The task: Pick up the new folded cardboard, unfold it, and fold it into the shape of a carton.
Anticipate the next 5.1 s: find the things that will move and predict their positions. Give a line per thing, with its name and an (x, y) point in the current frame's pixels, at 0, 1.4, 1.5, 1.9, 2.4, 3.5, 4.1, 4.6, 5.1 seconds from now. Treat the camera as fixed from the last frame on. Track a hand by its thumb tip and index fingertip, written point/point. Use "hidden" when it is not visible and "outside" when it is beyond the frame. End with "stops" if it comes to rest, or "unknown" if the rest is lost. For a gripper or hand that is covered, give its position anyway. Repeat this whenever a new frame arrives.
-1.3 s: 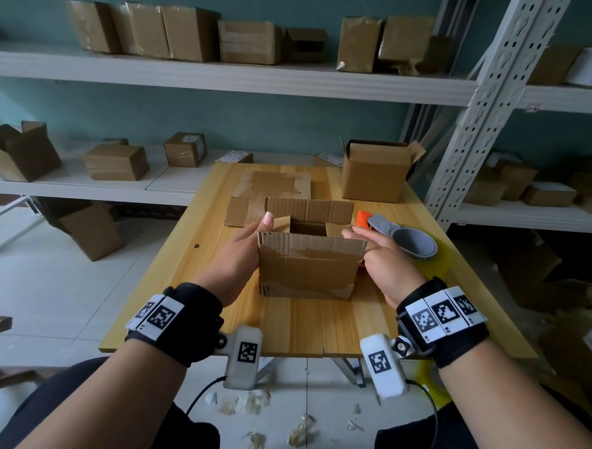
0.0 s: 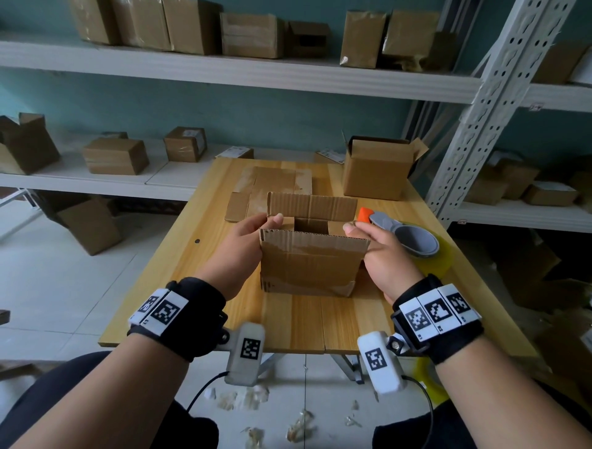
left hand: (278, 213)/(288, 220) (237, 182)/(284, 221) (256, 190)/(285, 218) (279, 209)/(295, 220) (277, 206)/(291, 217) (290, 235)/(288, 211) (294, 240)/(274, 184) (292, 235)/(276, 190) (292, 235)/(274, 186)
right hand: (349, 221)/(348, 215) (379, 204)/(337, 214) (381, 204)/(335, 214) (382, 211)/(334, 213) (391, 216)/(337, 211) (335, 227)/(340, 218) (334, 223)/(349, 193) (334, 223)/(352, 187) (333, 224)/(349, 192)

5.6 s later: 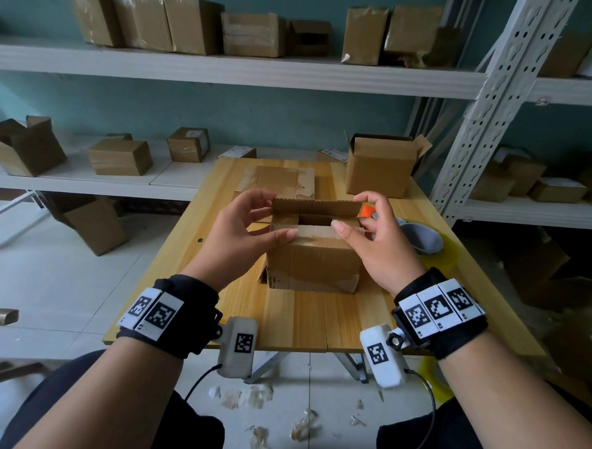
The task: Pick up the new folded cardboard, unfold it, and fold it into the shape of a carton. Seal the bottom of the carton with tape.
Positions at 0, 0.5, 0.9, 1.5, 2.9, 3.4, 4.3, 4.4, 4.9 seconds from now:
small brown cardboard carton: (314, 251) (314, 254) (304, 256) (291, 251) (295, 255) (283, 240) (283, 230) stops
orange tape dispenser with tape roll: (419, 238) (419, 238) (419, 238) (419, 238) (419, 238) (419, 238) (381, 245) (380, 245) (395, 239)
left hand: (292, 233)/(279, 200) (296, 229)/(288, 222) (293, 244)/(287, 215) (283, 221)/(279, 208) (284, 248)/(270, 222) (266, 210)/(265, 206) (337, 245)/(339, 252) (339, 245)/(339, 252) (339, 246)/(332, 249)
right hand: (336, 221)/(353, 199) (339, 220)/(343, 221) (330, 236)/(330, 220) (314, 251)/(318, 215) (334, 236)/(331, 224) (323, 225)/(326, 204) (363, 233)/(389, 222) (364, 236)/(389, 220) (400, 226)/(399, 213)

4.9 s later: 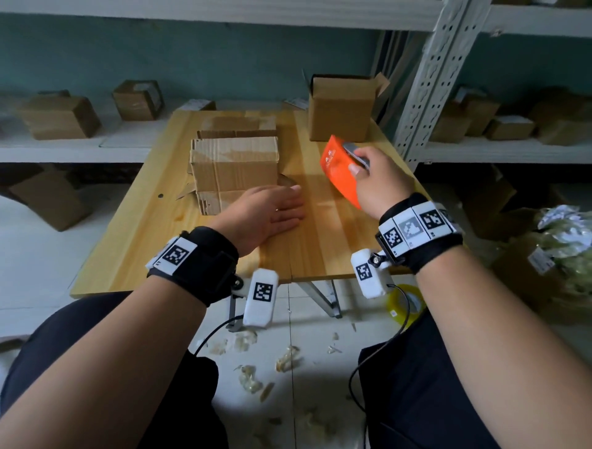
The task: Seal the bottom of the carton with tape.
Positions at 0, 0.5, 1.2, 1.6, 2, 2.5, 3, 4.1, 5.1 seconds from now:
orange tape dispenser with tape roll: (347, 170) (323, 174) (305, 184) (300, 185) (303, 184) (306, 184) (302, 188) (298, 191) (298, 194)
left hand: (298, 186)/(294, 192) (277, 157)/(293, 178) (257, 161)/(275, 177) (255, 166)/(273, 173) (262, 167)/(279, 177) (262, 168)/(280, 178) (262, 169)/(271, 168) (259, 168)/(263, 168) (256, 169)/(262, 175)
right hand: (357, 163)/(356, 152) (319, 166)/(327, 154) (300, 174)/(310, 157) (297, 174)/(304, 164) (302, 173)/(307, 163) (304, 175)/(308, 164) (303, 177)/(305, 167) (296, 180)/(302, 171) (294, 192)/(305, 161)

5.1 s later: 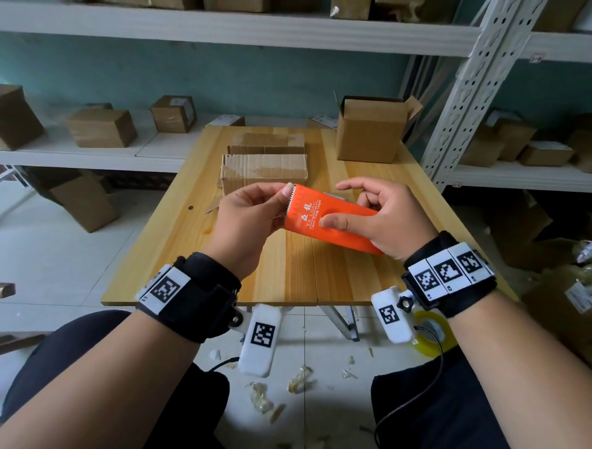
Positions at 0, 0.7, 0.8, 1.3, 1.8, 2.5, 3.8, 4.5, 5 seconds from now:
orange tape dispenser with tape roll: (332, 218) (348, 217) (354, 218) (374, 228) (394, 225) (387, 223) (373, 218) (373, 200) (373, 200)
strip of clear tape: hidden hidden (299, 207) (286, 203) (268, 198) (258, 192) hidden (279, 198) (268, 204)
left hand: (289, 189)/(294, 194) (289, 191)/(292, 194) (288, 190)/(291, 193) (243, 181)/(250, 184) (187, 165)/(190, 172) (239, 164)/(242, 164) (338, 233)/(335, 238) (276, 168)/(274, 169) (256, 157)/(252, 159)
right hand: (328, 215)/(337, 183) (343, 218)/(384, 204) (348, 218)/(390, 204) (366, 225)/(411, 210) (386, 224)/(428, 213) (361, 214)/(403, 213) (342, 208)/(378, 208) (337, 181)/(337, 175) (289, 232)/(271, 207)

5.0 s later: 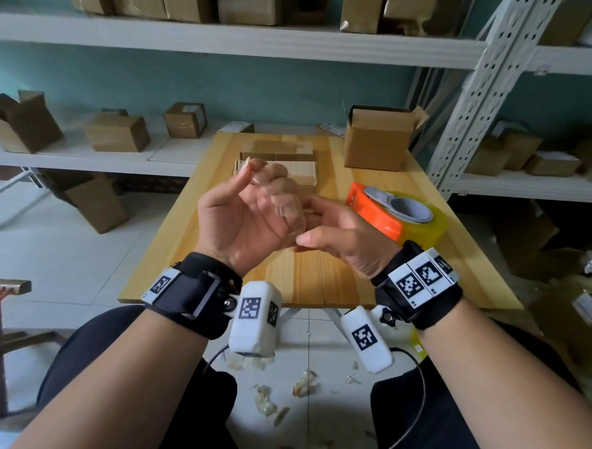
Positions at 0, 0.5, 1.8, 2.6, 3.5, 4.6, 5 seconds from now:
small brown cardboard carton: (291, 173) (291, 173) (291, 173) (291, 173) (291, 173) (288, 226) (302, 231)
strip of clear tape: (280, 209) (267, 195) (289, 169) (276, 167) (284, 115) (288, 184) (294, 197)
left hand: (271, 165)/(267, 167) (255, 156)/(256, 158) (231, 159)/(186, 138) (215, 147)/(220, 155) (205, 107)/(239, 114) (247, 160)/(243, 163) (237, 178)/(234, 177)
right hand: (299, 236)/(282, 212) (282, 238)/(282, 225) (349, 157)/(360, 164) (331, 145)/(337, 160) (366, 103)/(362, 115) (324, 170)/(330, 181) (341, 172)/(342, 184)

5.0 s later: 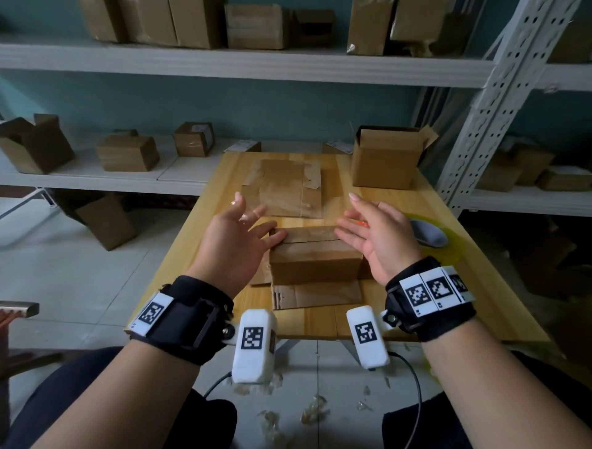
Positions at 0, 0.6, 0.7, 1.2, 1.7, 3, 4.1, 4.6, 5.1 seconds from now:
small brown cardboard carton: (314, 263) (316, 266) (316, 267) (307, 264) (307, 264) (302, 263) (297, 268) stops
strip of clear tape: (303, 222) (307, 236) (307, 237) (305, 244) (305, 244) (301, 242) stops
left hand: (246, 203)/(242, 201) (256, 219)/(259, 219) (254, 223)/(257, 225) (250, 229)/(253, 230) (250, 227)/(249, 234) (256, 237)/(235, 223) (294, 261)/(268, 225) stops
right hand: (352, 197)/(353, 209) (349, 216)/(366, 217) (350, 216)/(366, 216) (346, 215)/(356, 214) (344, 220)/(358, 221) (343, 227)/(353, 229) (348, 216)/(354, 225) (349, 219)/(353, 232) (350, 225)/(355, 237)

